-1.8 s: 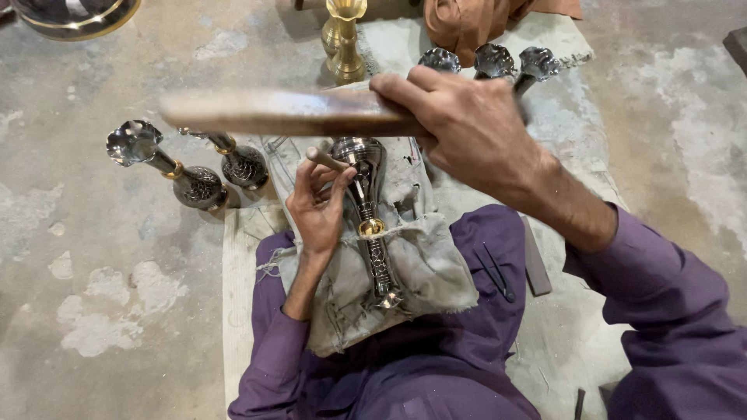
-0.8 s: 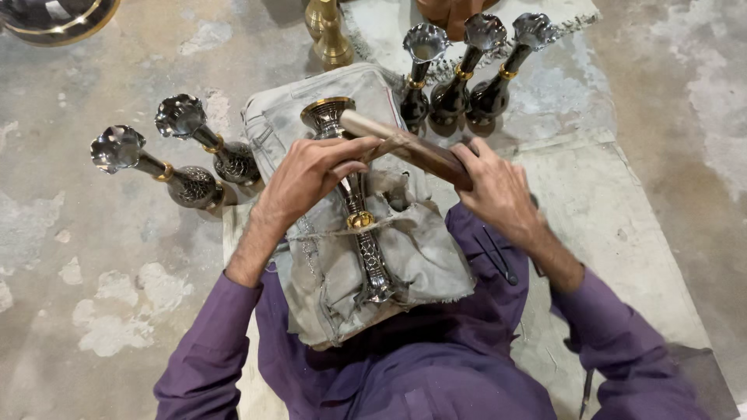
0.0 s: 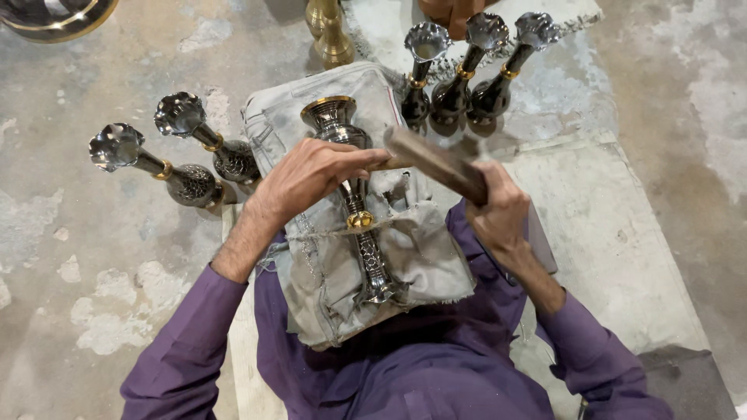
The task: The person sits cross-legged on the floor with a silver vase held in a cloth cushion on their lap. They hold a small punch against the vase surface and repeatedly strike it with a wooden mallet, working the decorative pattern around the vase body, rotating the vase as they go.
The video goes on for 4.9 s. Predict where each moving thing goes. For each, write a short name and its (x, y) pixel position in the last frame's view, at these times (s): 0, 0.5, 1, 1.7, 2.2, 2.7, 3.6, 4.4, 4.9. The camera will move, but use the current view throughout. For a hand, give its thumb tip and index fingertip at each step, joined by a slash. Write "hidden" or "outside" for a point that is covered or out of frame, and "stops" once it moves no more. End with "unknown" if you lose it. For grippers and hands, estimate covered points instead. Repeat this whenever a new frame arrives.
long wooden mallet stick: (449, 171) (453, 188) (378, 308) (370, 333) (511, 191) (475, 175) (458, 163) (447, 142) (364, 102)
small engraving punch: (383, 163) (380, 163) (356, 224) (336, 226) (365, 145) (390, 168) (386, 155) (341, 143) (338, 145)
left hand: (361, 169)/(388, 151) (356, 161)/(387, 154) (372, 233)/(354, 212) (352, 239)/(337, 219) (359, 167)/(371, 136) (369, 172)/(395, 156) (369, 169)/(386, 145) (348, 156)/(332, 126) (348, 157)/(331, 129)
right hand: (474, 182)/(470, 164) (464, 188)/(470, 173) (424, 296)/(402, 274) (415, 308)/(397, 292) (440, 240)/(450, 232) (466, 210)/(483, 194) (489, 207)/(496, 180) (507, 171)/(479, 130) (446, 137)/(415, 70)

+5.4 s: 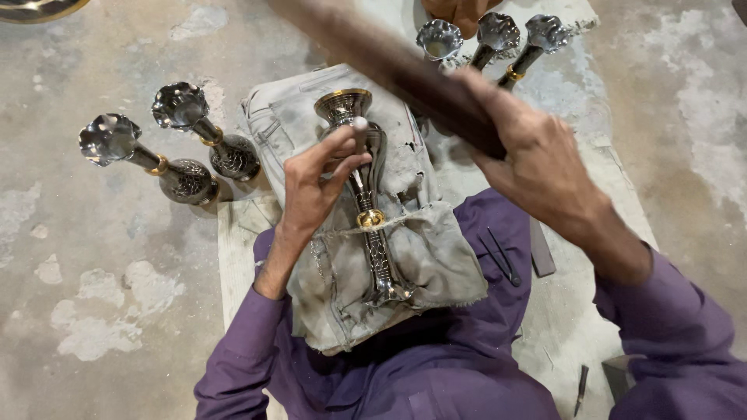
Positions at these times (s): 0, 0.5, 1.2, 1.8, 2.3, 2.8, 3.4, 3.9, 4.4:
long wooden mallet stick: (414, 79) (437, 129) (470, 167) (394, 232) (334, 338) (342, 361) (444, 240) (461, 129) (467, 115)
small engraving punch: (360, 139) (374, 142) (386, 161) (307, 183) (324, 219) (326, 232) (290, 182) (332, 95) (351, 98)
left hand: (361, 158)/(354, 122) (365, 161)/(369, 126) (367, 173)/(388, 149) (330, 208)/(301, 185) (344, 229)/(321, 209) (346, 243)/(324, 224) (316, 192)/(284, 170) (344, 125)/(329, 86) (353, 128)/(347, 83)
right hand: (453, 143)/(455, 69) (486, 163)/(468, 122) (474, 206)/(487, 174) (416, 281)/(412, 250) (401, 303)/(374, 290) (397, 318)/(375, 308) (428, 282)/(428, 269) (466, 191)/(471, 152) (484, 145)/(471, 96)

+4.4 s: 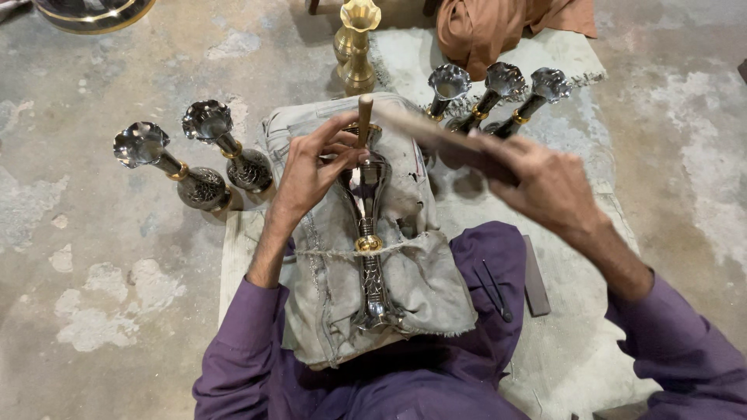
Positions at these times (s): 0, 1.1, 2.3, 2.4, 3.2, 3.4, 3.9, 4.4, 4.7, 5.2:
long wooden mallet stick: (473, 152) (424, 73) (469, 106) (470, 107) (452, 88) (457, 76) (467, 124) (475, 121) (489, 104) (472, 161)
small engraving punch: (364, 126) (335, 136) (351, 137) (348, 135) (355, 127) (364, 128) (383, 136) (384, 138) (386, 137) (358, 123)
left hand: (364, 154)/(362, 112) (352, 154)/(328, 124) (364, 157)/(350, 126) (362, 150)/(348, 119) (364, 153)/(348, 118) (367, 154)/(359, 116) (376, 162)/(380, 125) (377, 164)/(382, 125) (378, 164)/(381, 125) (361, 151)/(355, 111)
right hand: (487, 181)/(478, 134) (462, 99)/(419, 51) (484, 120)/(451, 65) (494, 126)/(462, 75) (485, 114)/(459, 57) (484, 115)/(465, 56) (488, 148)/(479, 94) (492, 150)/(480, 96) (499, 141)/(493, 87) (494, 182)/(470, 135)

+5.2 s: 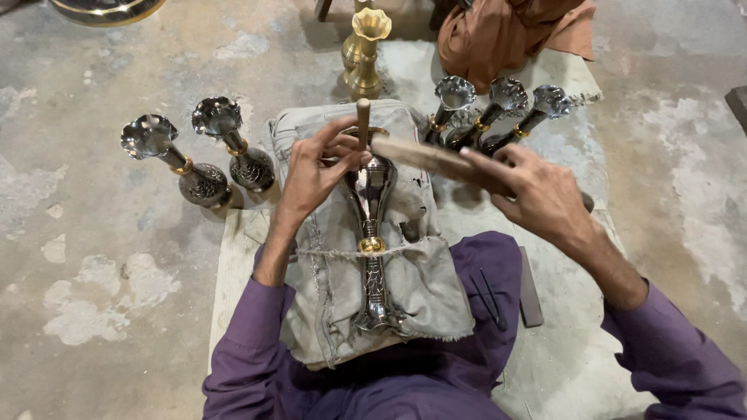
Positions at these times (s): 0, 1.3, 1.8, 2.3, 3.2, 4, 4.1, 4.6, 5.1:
long wooden mallet stick: (473, 171) (437, 74) (489, 123) (488, 120) (491, 126) (435, 83) (428, 82) (436, 94) (490, 153)
small engraving punch: (363, 128) (339, 134) (371, 131) (377, 139) (386, 149) (338, 148) (337, 149) (334, 154) (370, 143)
left hand: (364, 155)/(361, 116) (355, 155)/(335, 125) (371, 159)/(366, 119) (374, 164)/(378, 126) (376, 171)/(387, 135) (357, 164)/(333, 135) (358, 163)/(335, 135) (356, 165)/(332, 140) (372, 167)/(369, 127)
right hand: (492, 193)/(472, 146) (453, 84)/(416, 32) (502, 137)/(478, 95) (510, 145)/(499, 95) (499, 161)/(501, 114) (444, 87)/(402, 43) (441, 87)/(397, 43) (443, 95)/(395, 61) (491, 169)/(461, 127)

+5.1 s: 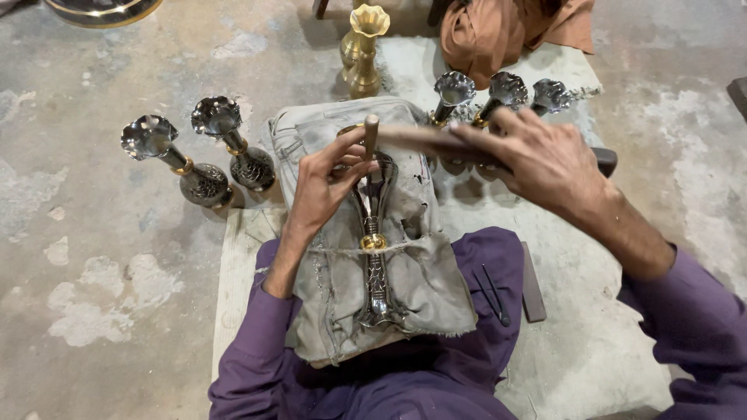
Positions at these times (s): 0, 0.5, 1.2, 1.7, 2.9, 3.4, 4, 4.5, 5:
long wooden mallet stick: (490, 148) (476, 110) (484, 148) (471, 189) (465, 82) (477, 131) (493, 148) (481, 114) (437, 84)
small engraving punch: (370, 140) (374, 145) (383, 159) (350, 127) (362, 131) (391, 134) (397, 138) (355, 128) (346, 139)
left hand: (372, 164)/(368, 124) (372, 169)/(370, 133) (375, 177)/(383, 143) (365, 146)/(352, 116) (370, 156)/(356, 118) (385, 158)/(391, 124) (385, 164)/(393, 127) (368, 150)/(350, 117) (364, 158)/(341, 130)
right hand: (491, 164)/(461, 122) (502, 141)/(490, 96) (495, 168)/(500, 130) (492, 208)/(479, 169) (499, 126)/(483, 65) (494, 157)/(490, 99) (500, 180)/(502, 123) (496, 136)/(476, 95) (462, 88)/(417, 49)

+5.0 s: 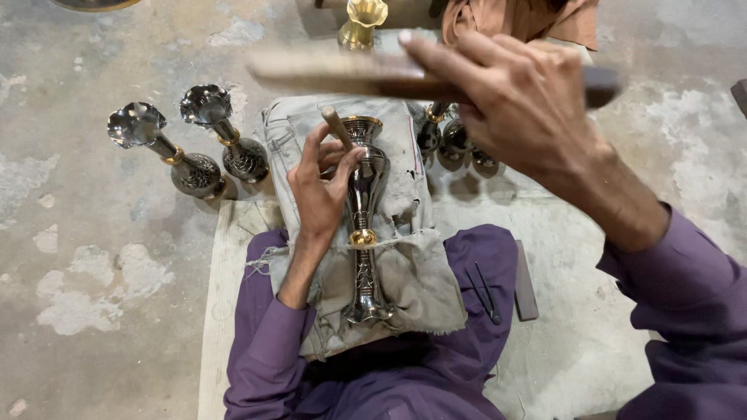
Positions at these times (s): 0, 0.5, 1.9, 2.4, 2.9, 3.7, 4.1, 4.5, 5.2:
long wooden mallet stick: (432, 77) (390, 76) (491, 122) (496, 151) (467, 157) (470, 88) (487, 106) (426, 96) (487, 116)
small engraving punch: (341, 132) (334, 138) (394, 139) (398, 147) (351, 127) (354, 134) (348, 143) (343, 144) (366, 139)
left hand: (359, 152)/(336, 123) (355, 153)/(326, 126) (383, 163)/(393, 125) (383, 169)/(399, 132) (362, 151)/(348, 111) (366, 155)/(350, 123) (361, 156)/(343, 129) (360, 160)/(336, 129) (363, 164)/(363, 125)
right hand: (458, 82)/(412, 40) (431, 87)/(395, 53) (478, 166)/(492, 116) (487, 181)/(499, 144) (492, 190)/(479, 140) (479, 93)/(450, 50) (476, 104)/(447, 64) (466, 124)/(440, 72) (503, 133)/(486, 88)

